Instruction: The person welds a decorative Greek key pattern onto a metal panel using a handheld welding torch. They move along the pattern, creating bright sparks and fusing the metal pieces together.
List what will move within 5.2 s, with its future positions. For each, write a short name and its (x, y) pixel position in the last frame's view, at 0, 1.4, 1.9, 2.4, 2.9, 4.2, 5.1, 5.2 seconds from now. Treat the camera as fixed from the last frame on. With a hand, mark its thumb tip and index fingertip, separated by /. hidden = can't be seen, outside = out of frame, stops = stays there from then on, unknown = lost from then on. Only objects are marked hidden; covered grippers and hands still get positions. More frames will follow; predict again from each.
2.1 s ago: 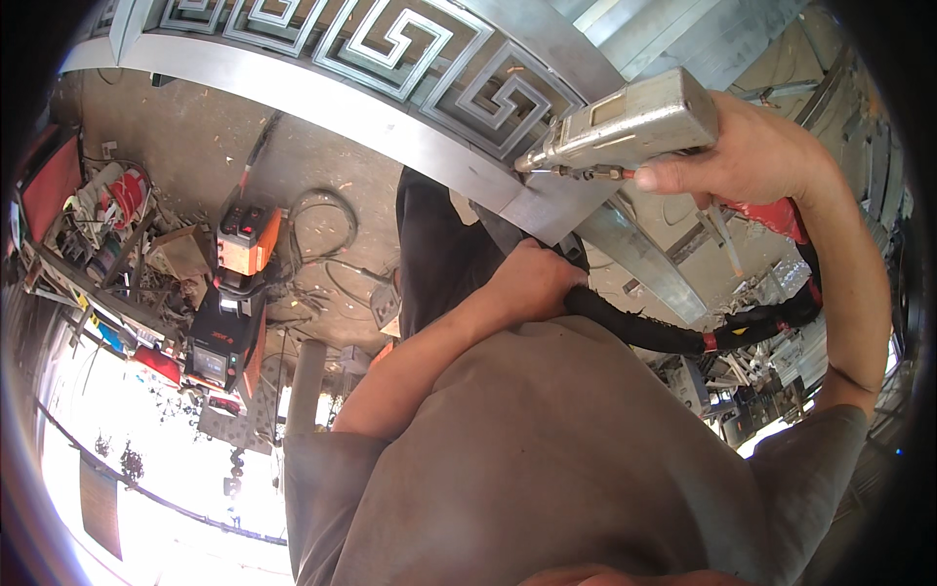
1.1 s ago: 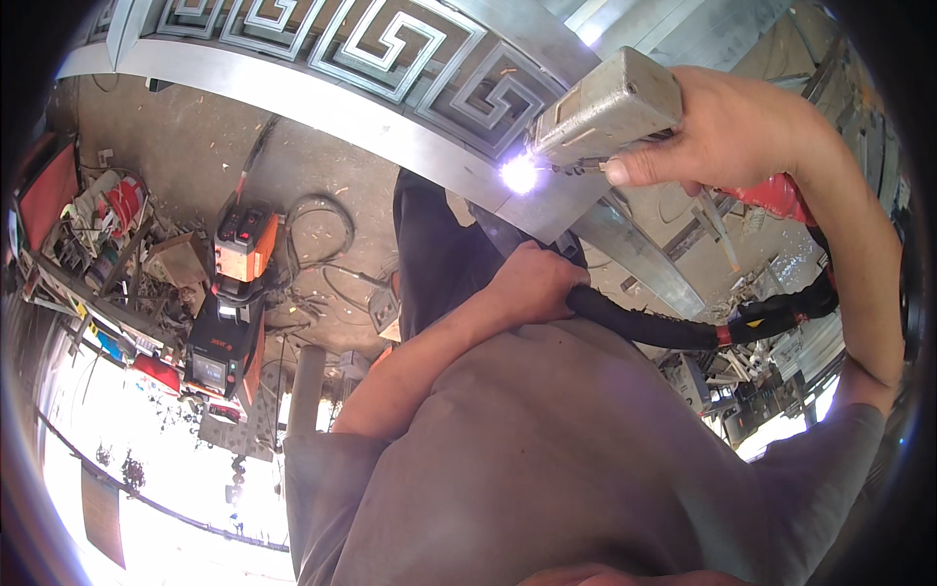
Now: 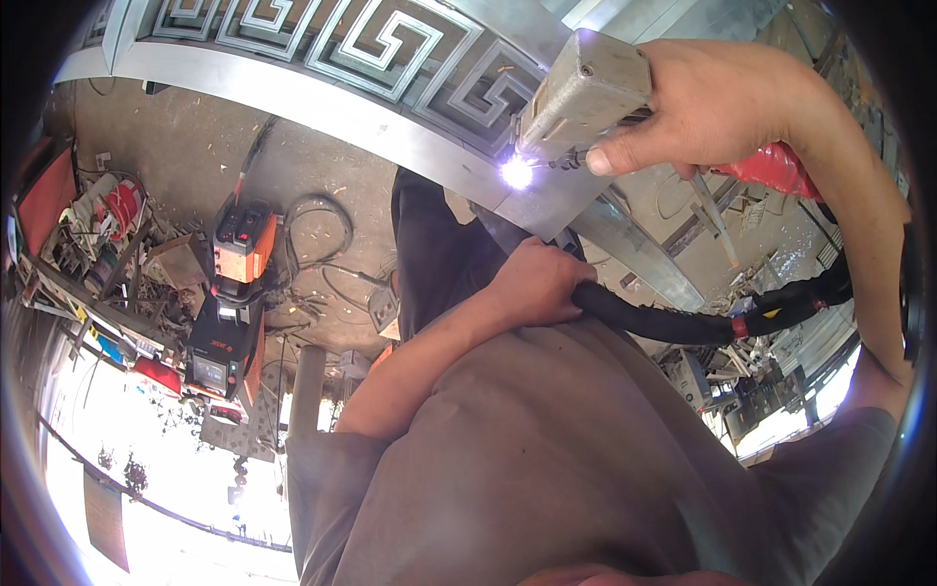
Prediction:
silver handheld welding torch: (584, 97) (609, 116) (590, 108) (585, 106) (654, 89) (606, 157) (615, 163) (615, 163)
black sleeved torch cable: (644, 321) (632, 326) (637, 324) (639, 324) (625, 320) (548, 327) stops
left hand: (570, 312)/(580, 291) (557, 313)/(568, 294) (562, 313)/(573, 294) (566, 310)/(570, 294) (550, 306)/(557, 288) (447, 274)/(456, 270) (453, 267)/(458, 267) (453, 267)/(458, 267)
right hand: (605, 171)/(610, 130) (614, 181)/(615, 138) (611, 185)/(618, 142) (604, 185)/(611, 144) (650, 162)/(637, 94) (605, 201)/(585, 166) (621, 202)/(608, 167) (622, 203)/(609, 167)

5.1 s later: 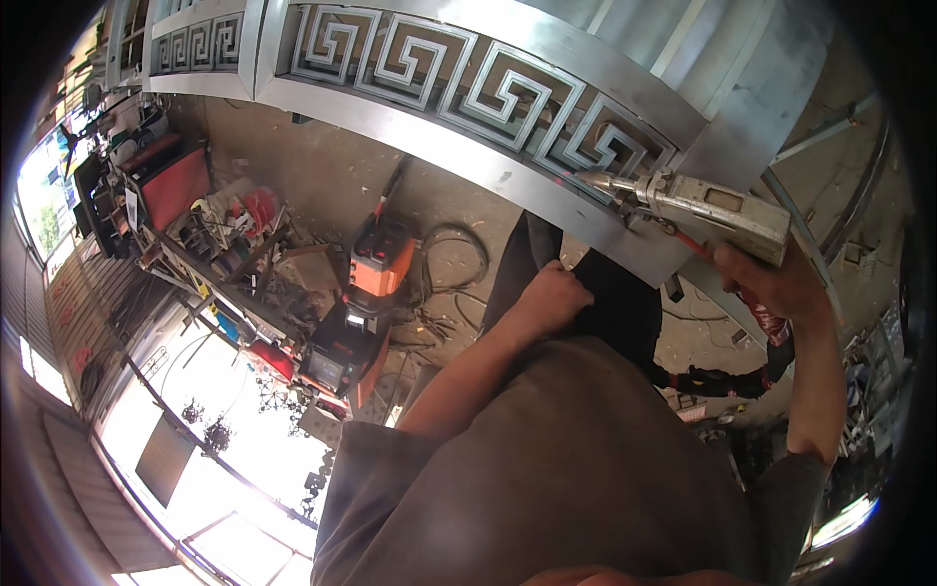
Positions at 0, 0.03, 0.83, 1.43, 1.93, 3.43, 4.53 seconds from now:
silver handheld welding torch: (713, 211) (713, 212) (713, 203) (699, 204) (696, 204) (708, 212) (693, 203)
right hand: (716, 251)/(709, 216) (717, 251)/(710, 215) (711, 244)/(705, 215) (698, 248)/(686, 208) (691, 251)/(683, 208) (708, 256)/(701, 213) (689, 247)/(681, 211)

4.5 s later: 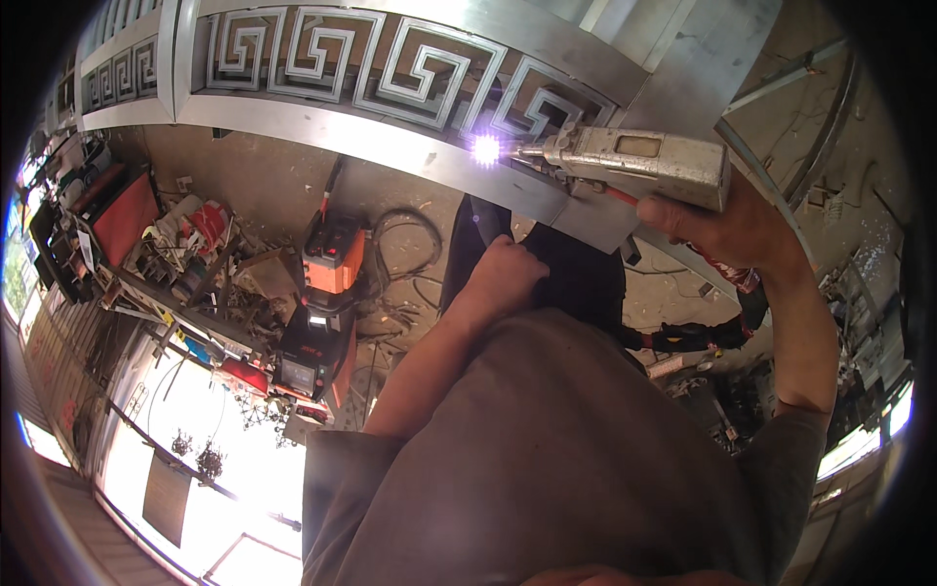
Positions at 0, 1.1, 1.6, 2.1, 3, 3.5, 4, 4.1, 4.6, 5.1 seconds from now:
silver handheld welding torch: (640, 161) (654, 169) (640, 111) (534, 79) (526, 88) (533, 91) (553, 96) (573, 89) (530, 80) (521, 79)
left hand: (527, 285)/(536, 280) (530, 284)/(539, 279) (520, 277)/(530, 274) (501, 280)/(513, 277) stops
right hand: (638, 211)/(628, 171) (649, 216)/(638, 172) (645, 164)/(633, 136) (533, 125)/(526, 100) (515, 134)/(517, 106) (523, 144)/(522, 118) (551, 144)/(547, 111) (560, 139)/(555, 103) (522, 124)/(520, 101) (512, 124)/(514, 100)

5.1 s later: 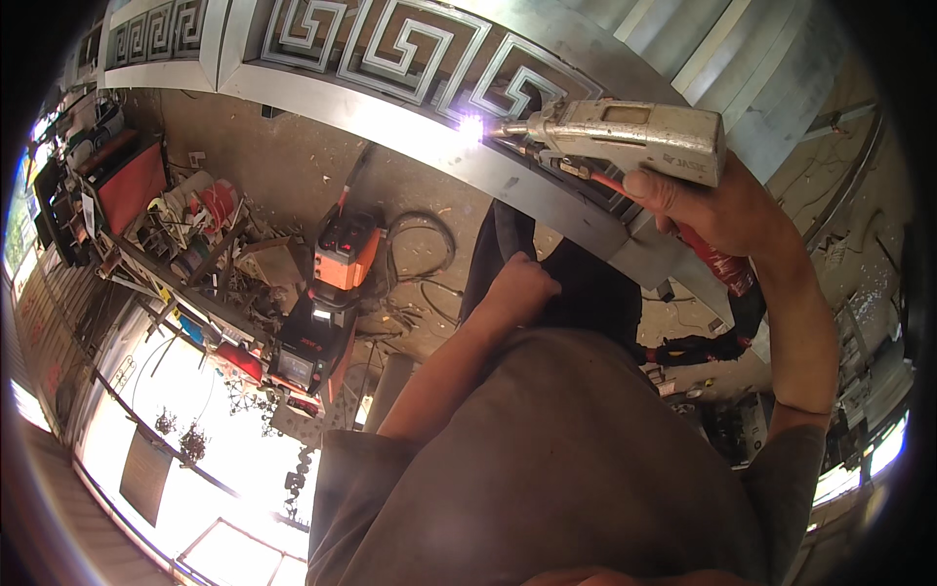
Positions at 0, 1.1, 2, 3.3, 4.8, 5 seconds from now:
silver handheld welding torch: (630, 135) (638, 142) (642, 94) hidden (549, 64) (521, 61)
black sleeved torch cable: (640, 353) (641, 352) (639, 339) (581, 334) stops
left hand: (538, 298)/(545, 298) (542, 294)/(549, 296) (534, 274)/(541, 275) (483, 268)/(489, 268) stops
right hand: (624, 180)/(610, 148) (630, 188)/(620, 158) (648, 141)/(623, 120) unknown

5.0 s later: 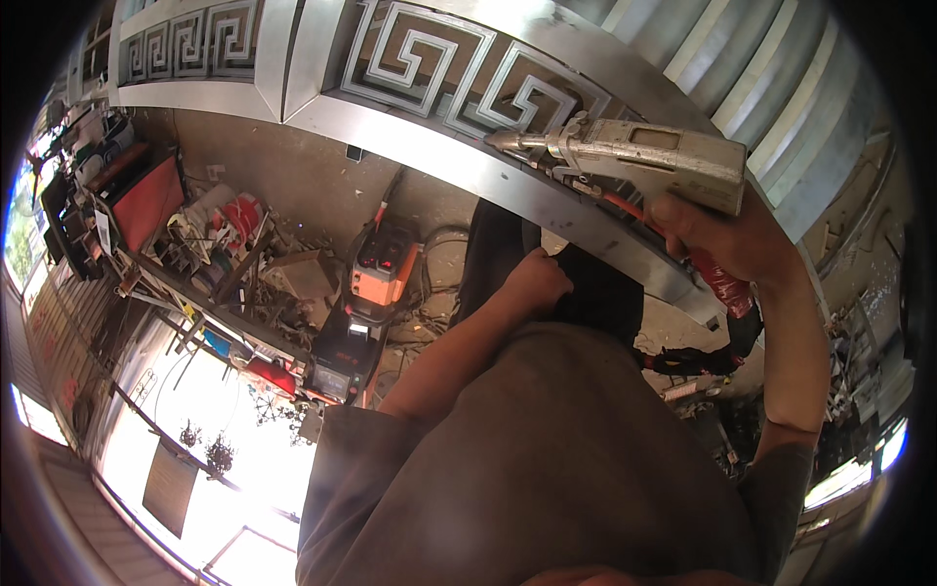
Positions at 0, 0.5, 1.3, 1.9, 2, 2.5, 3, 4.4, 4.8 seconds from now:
silver handheld welding torch: (654, 157) (646, 160) (644, 163) (653, 169) (654, 172) (658, 178) (656, 181) (645, 172) (650, 175)
right hand: (649, 203)/(640, 170) (639, 209)/(629, 172) (637, 212)/(629, 173) (644, 216)/(636, 181) (648, 220)/(640, 185) (656, 232)/(649, 191) (648, 237)/(638, 183) (639, 226)/(631, 182) (643, 227)/(633, 179)

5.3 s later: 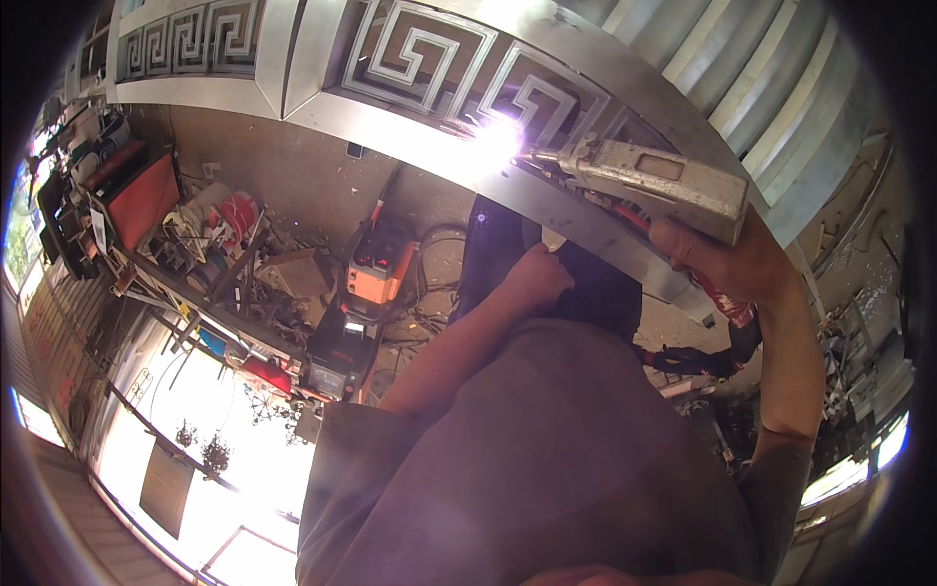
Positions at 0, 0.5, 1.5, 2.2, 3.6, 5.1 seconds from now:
silver handheld welding torch: (657, 180) (713, 165) (523, 70) (518, 78) (552, 90) (546, 100)
black sleeved torch cable: (640, 355) (640, 354) (621, 344) stops
left hand: (549, 292)/(555, 293) (547, 291)/(555, 288) (526, 279)/(532, 279) stops
right hand: (651, 232)/(640, 189) (710, 224)/(695, 185) (509, 113)/(517, 91) (498, 130)/(510, 98) (529, 144)/(547, 109) (531, 158)/(538, 110)

